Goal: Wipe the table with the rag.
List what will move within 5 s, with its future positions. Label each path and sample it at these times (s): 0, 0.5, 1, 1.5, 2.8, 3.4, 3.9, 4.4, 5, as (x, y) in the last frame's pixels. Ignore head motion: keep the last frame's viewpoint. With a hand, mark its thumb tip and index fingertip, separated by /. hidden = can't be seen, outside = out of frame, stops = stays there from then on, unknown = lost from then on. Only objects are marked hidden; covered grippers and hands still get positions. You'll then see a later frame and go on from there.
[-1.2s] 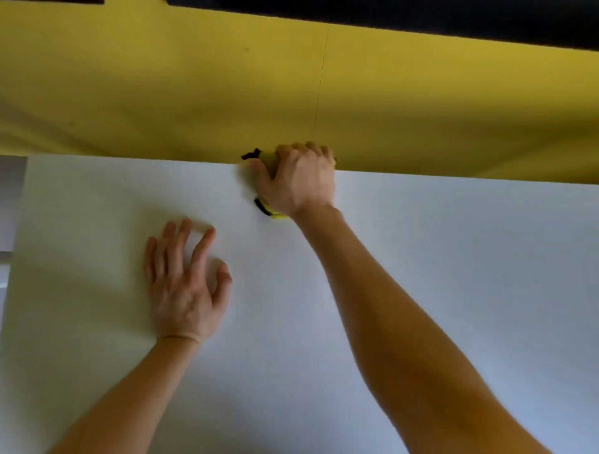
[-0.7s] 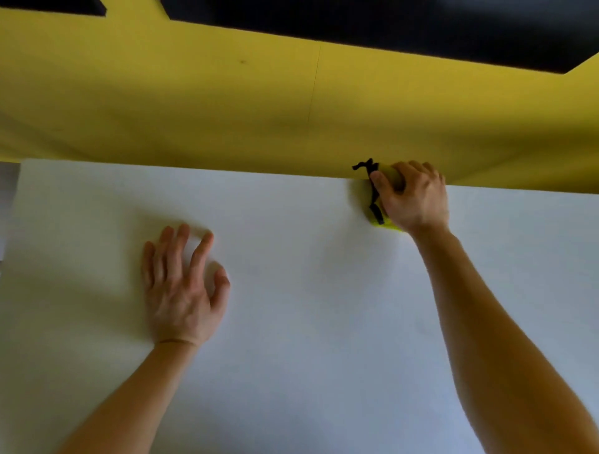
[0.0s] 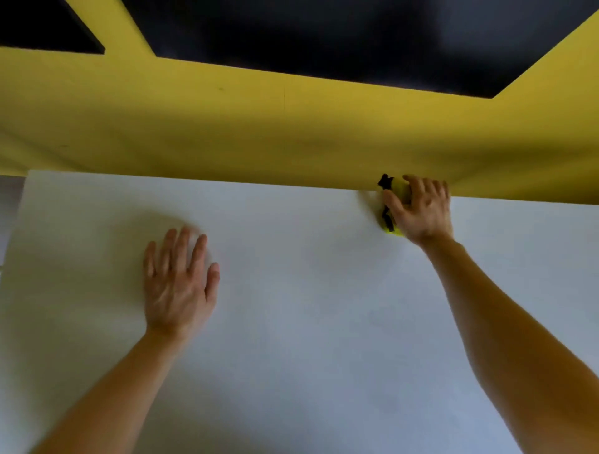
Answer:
yellow rag with black trim: (404, 205) (432, 207) (321, 198) (379, 204) (374, 201) (514, 210) (597, 212) (576, 215) (553, 213)
left hand: (210, 258)/(194, 234) (372, 279)/(365, 245) (369, 280)/(362, 253) (368, 282)/(359, 243) (362, 278)/(366, 241) (477, 288)/(474, 252) (471, 287)/(465, 252) stops
right hand: (382, 193)/(404, 188) (419, 200)/(423, 188) (303, 193)/(315, 190) (367, 191)/(378, 192) (364, 191)/(374, 193) (506, 194)/(509, 203) (589, 197)/(593, 209) (568, 200)/(565, 202) (549, 202)/(538, 198)

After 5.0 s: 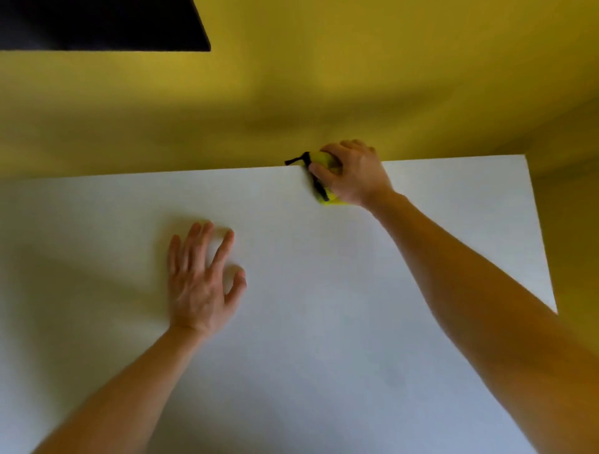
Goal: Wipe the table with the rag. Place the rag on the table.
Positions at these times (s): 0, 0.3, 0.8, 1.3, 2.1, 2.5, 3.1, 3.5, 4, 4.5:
yellow rag with black trim: (332, 176) (373, 171) (478, 167) (491, 166) (506, 169) (523, 269) (383, 425) outside outside outside
left hand: (237, 266)/(225, 231) (317, 244)/(302, 215) (371, 233)/(359, 202) (371, 233)/(361, 201) (372, 237)/(363, 204) (372, 237)/(364, 205) outside/(369, 393) outside outside outside
right hand: (312, 164)/(324, 161) (359, 152)/(373, 167) (463, 150)/(473, 160) (484, 147)/(492, 159) (504, 158)/(517, 150) (515, 272)/(534, 268) (425, 388)/(379, 387) outside outside outside

